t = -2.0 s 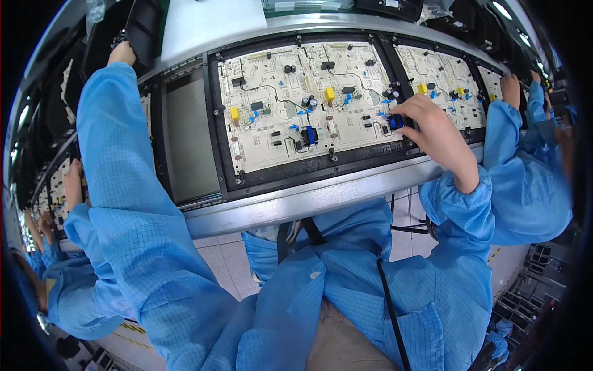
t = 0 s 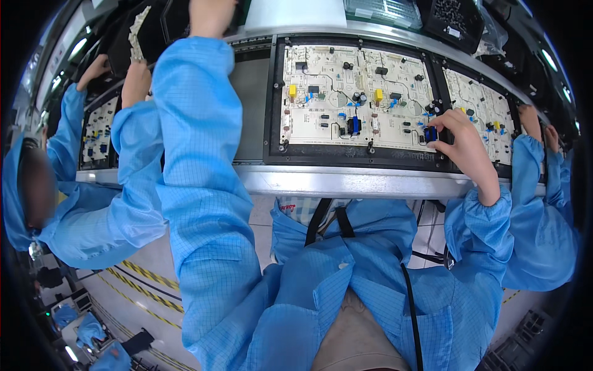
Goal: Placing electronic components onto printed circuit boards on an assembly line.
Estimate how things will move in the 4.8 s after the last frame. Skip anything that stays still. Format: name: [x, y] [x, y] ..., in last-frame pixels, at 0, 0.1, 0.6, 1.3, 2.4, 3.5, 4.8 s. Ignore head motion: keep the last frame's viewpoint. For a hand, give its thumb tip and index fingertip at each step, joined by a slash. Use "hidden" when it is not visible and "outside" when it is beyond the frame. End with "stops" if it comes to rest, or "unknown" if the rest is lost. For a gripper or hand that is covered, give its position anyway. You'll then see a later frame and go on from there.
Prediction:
black pallet with circuit boards: [359, 98] [359, 98] [361, 99] [360, 100] [352, 99] [373, 90] [373, 90]
black cylindrical capacitor: hidden hidden hidden hidden hidden [365, 120] [436, 91]
left hand: outside [271, 0]/[278, 2] [265, 123]/[252, 124] [268, 121]/[254, 134] [263, 121]/[251, 136] [383, 123]/[384, 112] [446, 100]/[446, 88]
right hand: [437, 144]/[434, 124] [438, 148]/[436, 125] [470, 137]/[483, 150] [464, 135]/[474, 147] [449, 134]/[458, 148] outside [455, 86]/[452, 79]

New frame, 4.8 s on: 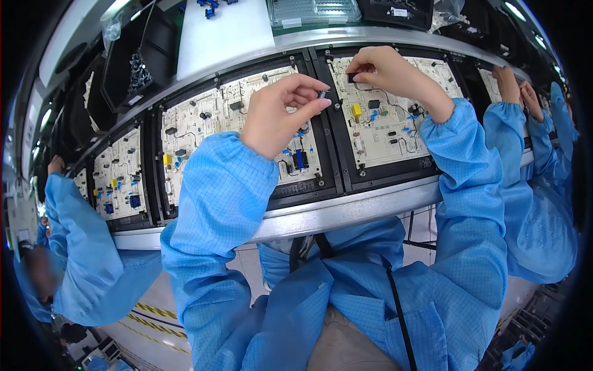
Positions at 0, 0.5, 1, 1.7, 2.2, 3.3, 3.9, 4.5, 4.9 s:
black cylindrical capacitor: [323, 96] [331, 105] [401, 145] [403, 144] [404, 144] hidden [409, 143] stops
small black capacitor: hidden hidden hidden hidden hidden [423, 57] [390, 72] stops
left hand: [323, 105]/[323, 90] [332, 114]/[333, 99] [396, 154]/[397, 138] [398, 152]/[396, 141] [400, 151]/[397, 141] [398, 149]/[395, 144] [203, 29]/[199, 26] [164, 67]/[161, 66] [151, 49]/[148, 46]
right hand: [356, 77]/[351, 70] outside [393, 3]/outside [427, 21]/[428, 27] [427, 37]/[427, 38] [411, 56]/[410, 50] [386, 72]/[382, 66] [388, 77]/[388, 71] outside

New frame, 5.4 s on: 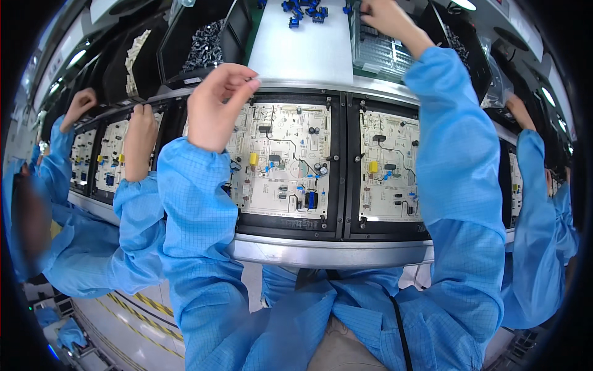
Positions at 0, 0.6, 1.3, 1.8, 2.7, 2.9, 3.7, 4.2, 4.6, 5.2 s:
blue and black transformer: hidden [324, 27] [442, 183] [423, 201] [420, 201] stops
black cylindrical capacitor: [252, 80] [277, 93] [287, 91] [294, 95] [302, 95] [306, 108] [298, 109] [301, 113] [329, 125] [388, 165]
left hand: [253, 85]/[250, 77] [278, 99]/[277, 90] [287, 105]/[290, 88] [296, 107]/[296, 90] [304, 108]/[305, 91] [307, 119]/[307, 103] [300, 118]/[301, 104] [305, 121]/[308, 106] [333, 135]/[337, 118] [393, 178]/[396, 162]
right hand: [362, 19]/[362, 14] [324, 30]/[327, 25] [440, 198]/[440, 173] [425, 212]/[425, 189] [423, 212]/[424, 192] [427, 205]/[429, 185] [408, 56]/[410, 55] [439, 142]/[438, 136] [435, 143]/[435, 137] [457, 104]/[456, 100]

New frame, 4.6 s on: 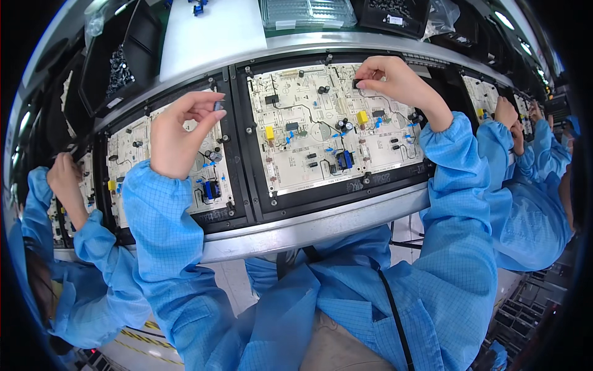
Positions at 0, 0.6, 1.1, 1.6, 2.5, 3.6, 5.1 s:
black cylindrical capacitor: [218, 106] [299, 130] [395, 157] [407, 150] hidden [411, 152] [411, 152]
left hand: [219, 115]/[219, 97] [298, 140]/[296, 120] [400, 164]/[401, 153] [402, 156]/[401, 147] [401, 145]/[394, 136] [136, 64]/[134, 59] [203, 61]/[206, 67]
right hand: [361, 85]/[359, 79] [375, 34]/[373, 30] [384, 9]/[387, 5] outside [392, 70]/[384, 61] [396, 83]/[391, 75] outside

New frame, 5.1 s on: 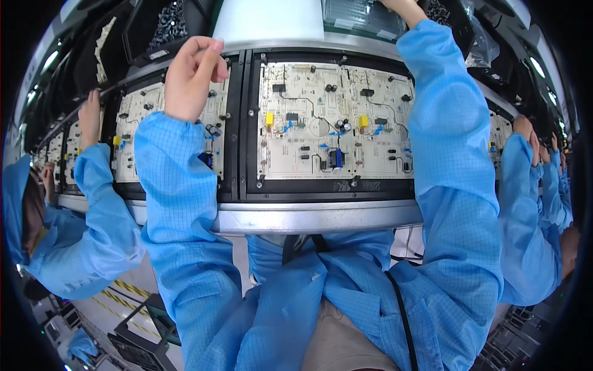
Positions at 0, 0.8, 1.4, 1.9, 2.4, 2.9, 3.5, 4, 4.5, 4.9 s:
blue and black transformer: hidden hidden hidden hidden outside [402, 54] [436, 93] [409, 90] [399, 112] [425, 147]
black rectangular component: hidden [421, 149] [419, 38] hidden hidden hidden hidden hidden hidden hidden
black cylindrical capacitor: hidden [187, 37] [197, 45] [205, 52] [210, 48] [202, 42] hidden hidden hidden hidden
left hand: [222, 41]/[224, 47] [180, 37]/[203, 38] [201, 45]/[218, 39] [197, 48]/[212, 40] [200, 46]/[213, 36] [196, 41]/[206, 32] [199, 40]/[209, 32] [295, 53]/[318, 50] [280, 49]/[301, 45] [281, 43]/[301, 38]
right hand: outside [426, 157]/[421, 144] [422, 46]/[423, 35] outside outside [419, 33]/[365, 39] [463, 75]/[414, 50] [408, 105]/[390, 64] [386, 125]/[395, 98] [420, 162]/[421, 137]

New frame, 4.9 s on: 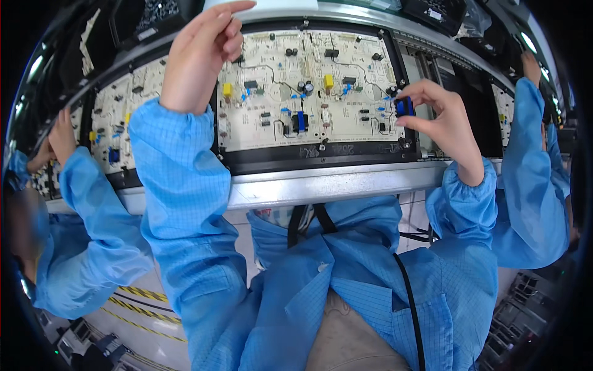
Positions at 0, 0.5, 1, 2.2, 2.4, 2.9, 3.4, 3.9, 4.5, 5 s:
blue and black transformer: [404, 108] [395, 122] [392, 120] [387, 125] [387, 125] [387, 125] [387, 125] hidden hidden hidden
left hand: [224, 14]/[249, 6] [228, 14]/[251, 7] [215, 11]/[236, 1] [266, 2]/outside outside outside unknown
right hand: [400, 125]/[398, 98] [397, 135]/[396, 111] [394, 132]/[394, 109] [423, 126]/[428, 112] [431, 126]/[432, 116] [428, 129]/[428, 122] [436, 123]/[437, 119] unknown

